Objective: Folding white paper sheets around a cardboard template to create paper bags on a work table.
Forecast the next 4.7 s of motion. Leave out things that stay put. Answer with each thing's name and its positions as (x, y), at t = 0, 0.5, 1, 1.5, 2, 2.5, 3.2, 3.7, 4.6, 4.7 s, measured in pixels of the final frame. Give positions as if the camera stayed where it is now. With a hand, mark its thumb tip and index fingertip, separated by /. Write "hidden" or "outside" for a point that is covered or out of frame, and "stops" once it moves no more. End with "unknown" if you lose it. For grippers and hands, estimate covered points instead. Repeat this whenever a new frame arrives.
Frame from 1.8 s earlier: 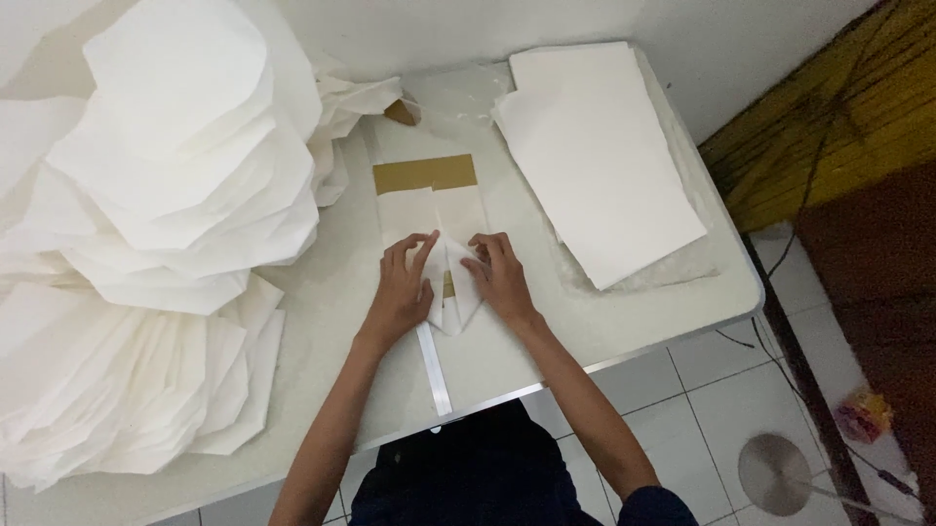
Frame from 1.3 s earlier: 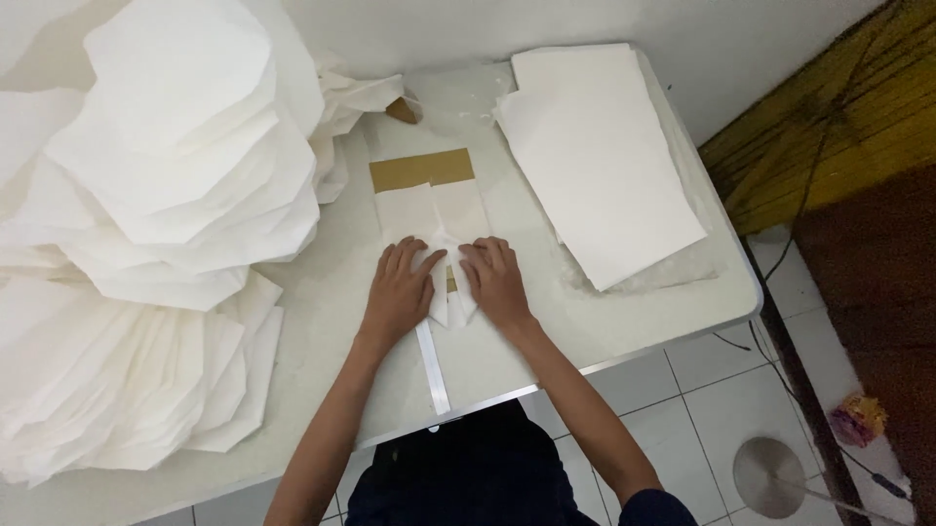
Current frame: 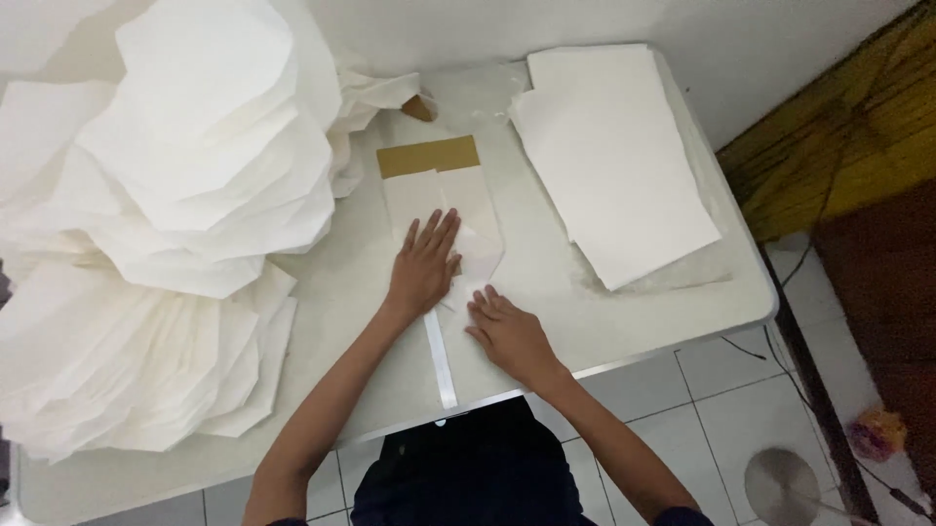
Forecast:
left hand: (459, 254)/(459, 220) (456, 244)/(458, 218) (456, 228)/(456, 209) (452, 213)/(446, 208) (452, 220)/(443, 204) (454, 223)/(449, 215) (460, 242)/(462, 238) (456, 263)/(457, 265) (456, 285)/(459, 278) (456, 281)/(458, 270)
right hand: (468, 327)/(468, 306) (441, 315)/(443, 311) (442, 275)/(442, 251) (442, 277)/(439, 247) (440, 278)/(438, 247) (439, 278)/(436, 248) (439, 278)/(446, 260) (482, 257)/(473, 249) (465, 270)/(464, 260) (463, 269)/(461, 257)

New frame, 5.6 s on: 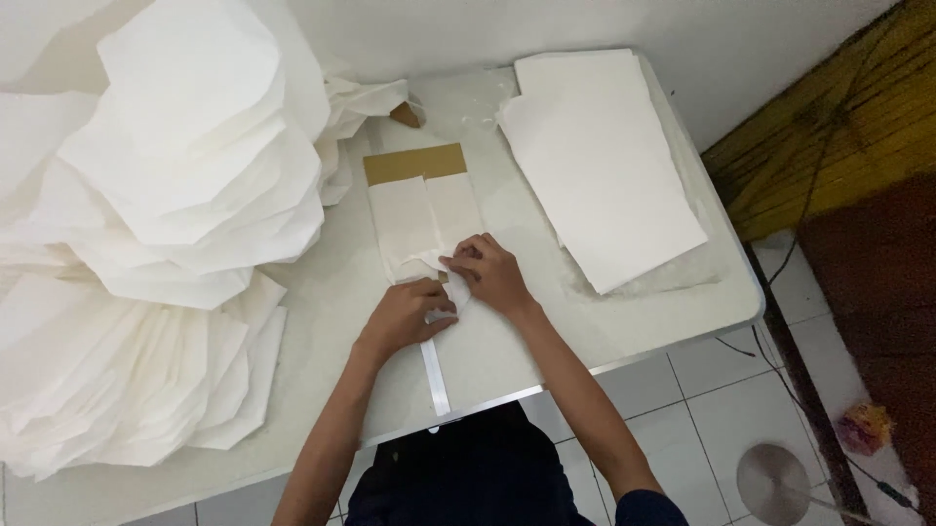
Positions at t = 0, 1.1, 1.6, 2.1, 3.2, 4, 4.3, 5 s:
left hand: (450, 319)/(450, 313) (433, 265)/(434, 265) (429, 275)/(432, 243) (431, 272)/(415, 234) (441, 285)/(440, 279) (436, 220)/(418, 191) (433, 215)/(407, 190) (434, 230)/(422, 199)
right hand: (450, 265)/(449, 267) (447, 280)/(449, 275) (450, 277)/(451, 262) (451, 267)/(445, 254) (451, 280)/(456, 282) (441, 323)/(433, 285) (440, 320)/(433, 287) (450, 286)/(452, 293)

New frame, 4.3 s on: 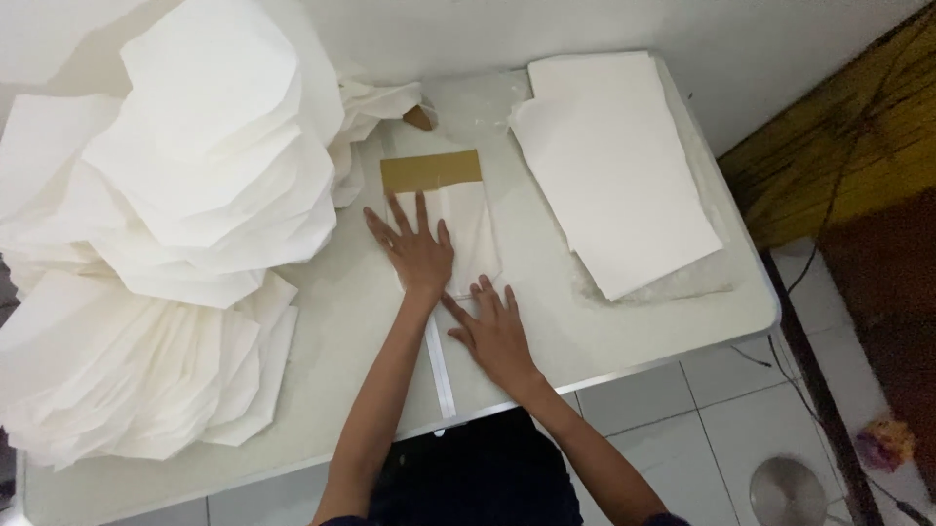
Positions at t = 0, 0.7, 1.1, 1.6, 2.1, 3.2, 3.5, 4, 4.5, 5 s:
yellow-brown cardboard template: (437, 219) (433, 221) (431, 220) (429, 219) (437, 224) (398, 200) (408, 216) (413, 231) (427, 236) (310, 231)
white folded paper bag: (443, 241) (438, 241) (437, 241) (434, 241) (437, 246) (427, 212) (438, 219) (443, 227) (458, 230) (500, 204)
left hand: (443, 222)/(417, 197) (444, 237)/(432, 206) (432, 236)/(425, 205) (417, 243)/(410, 209) (401, 246)/(377, 229) (406, 252)/(400, 236) (420, 249)/(418, 238) (356, 250)/(357, 242) (355, 254)/(371, 258) (289, 268)/(272, 262)
right hand: (447, 328)/(441, 295) (458, 294)/(460, 301) (441, 241)/(433, 206) (431, 241)/(432, 208) (438, 245)/(442, 212) (491, 224)/(506, 195) (487, 228)/(487, 231) (496, 223)/(493, 228) (508, 220)/(502, 218) (541, 204)/(527, 200)

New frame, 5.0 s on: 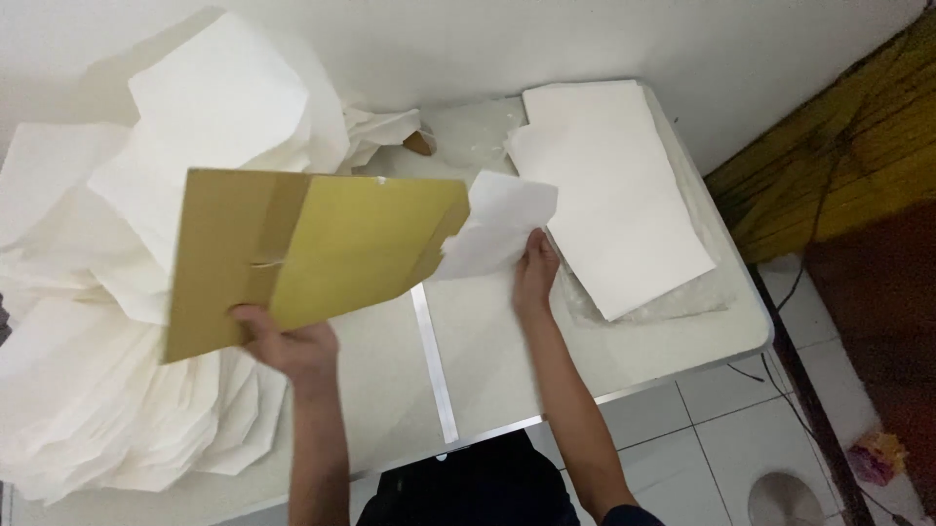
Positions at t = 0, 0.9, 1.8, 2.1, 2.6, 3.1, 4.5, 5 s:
yellow-brown cardboard template: (310, 254) (447, 292) (448, 303) (451, 293) (444, 296) (446, 298) (428, 283) (449, 271)
white folded paper bag: (496, 224) (532, 182) (314, 61) (158, 92) (178, 114) stops
white paper sheet: (611, 194) (611, 194) (611, 194) (611, 194) (611, 194) (600, 199) (517, 239) (446, 292)
left hand: (288, 291)/(271, 285) (415, 246)/(401, 222) (410, 253)/(412, 247) (391, 254)/(391, 241) (395, 255)/(396, 250) (418, 260)/(397, 229) (393, 228)/(375, 218) (416, 233)/(410, 232)
right hand: (537, 224)/(523, 220) (563, 238)/(547, 241) (364, 158)/(349, 128) (192, 183)/(160, 168) (328, 200)/(310, 191) (528, 231)/(548, 213) (452, 282)/(461, 252) (517, 229)/(498, 232)

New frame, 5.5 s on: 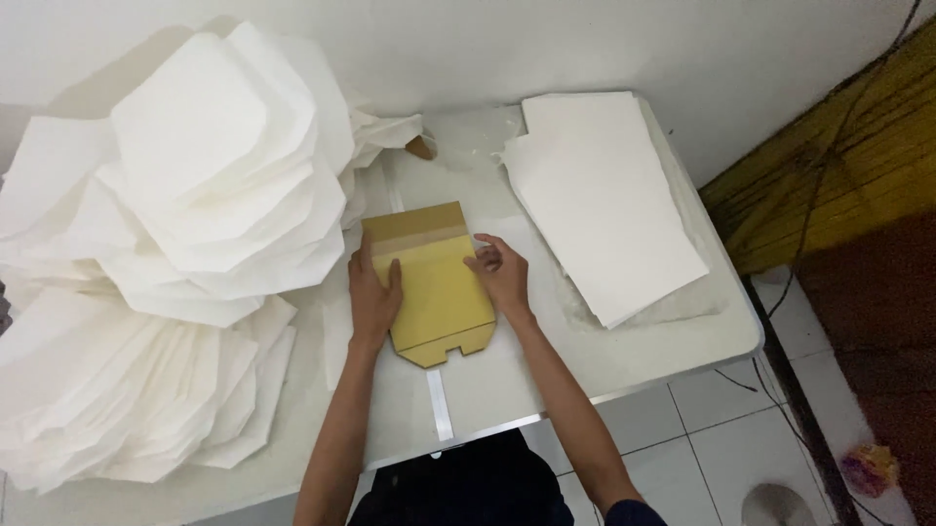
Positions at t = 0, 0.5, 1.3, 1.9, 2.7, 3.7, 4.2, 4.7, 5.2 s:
yellow-brown cardboard template: (429, 282) (438, 272) (435, 265) stops
left hand: (394, 264)/(366, 234) (397, 262)/(384, 243) (399, 261)/(382, 242) (407, 261)/(381, 239) (405, 262)/(381, 240) (401, 262)/(380, 239) (400, 261)/(379, 239) (452, 291)/(442, 254) (452, 281)/(437, 251)
right hand: (465, 261)/(477, 238) (483, 250)/(487, 231) (474, 252)/(480, 239) (475, 254)/(481, 239) (474, 251)/(479, 239) (472, 253)/(477, 240) (471, 250)/(480, 235) (473, 254)/(479, 240) (508, 262)/(529, 252)

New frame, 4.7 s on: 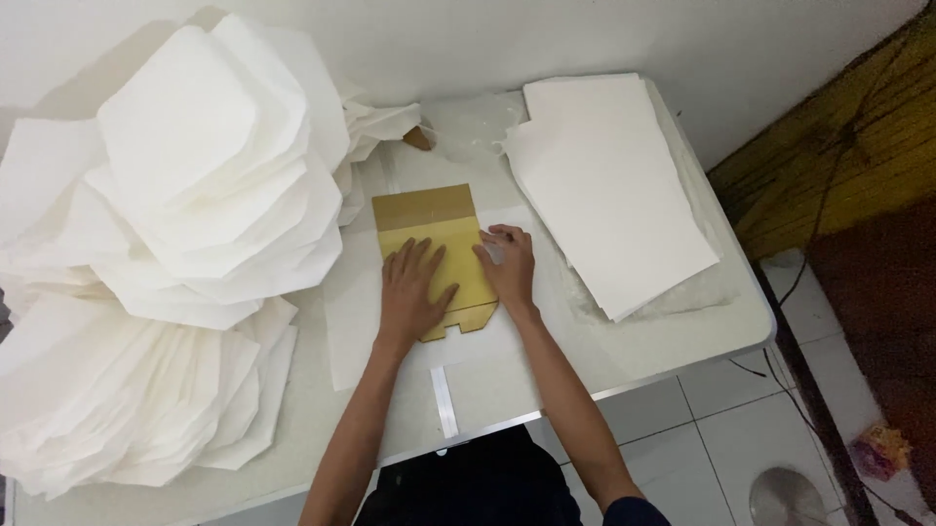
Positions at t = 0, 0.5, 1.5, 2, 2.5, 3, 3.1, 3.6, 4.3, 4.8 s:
left hand: (455, 286)/(443, 248) (454, 276)/(438, 245) (446, 271)/(440, 244) (446, 272)/(439, 247) (440, 267)/(429, 239) (409, 263)/(378, 233) (415, 260)/(374, 234) (417, 256)/(380, 233) (419, 257)/(381, 235) (427, 263)/(386, 250)
right hand: (475, 247)/(481, 232) (511, 255)/(532, 243) (494, 239)/(497, 216) (479, 272)/(450, 247) (454, 273)/(442, 246) stops

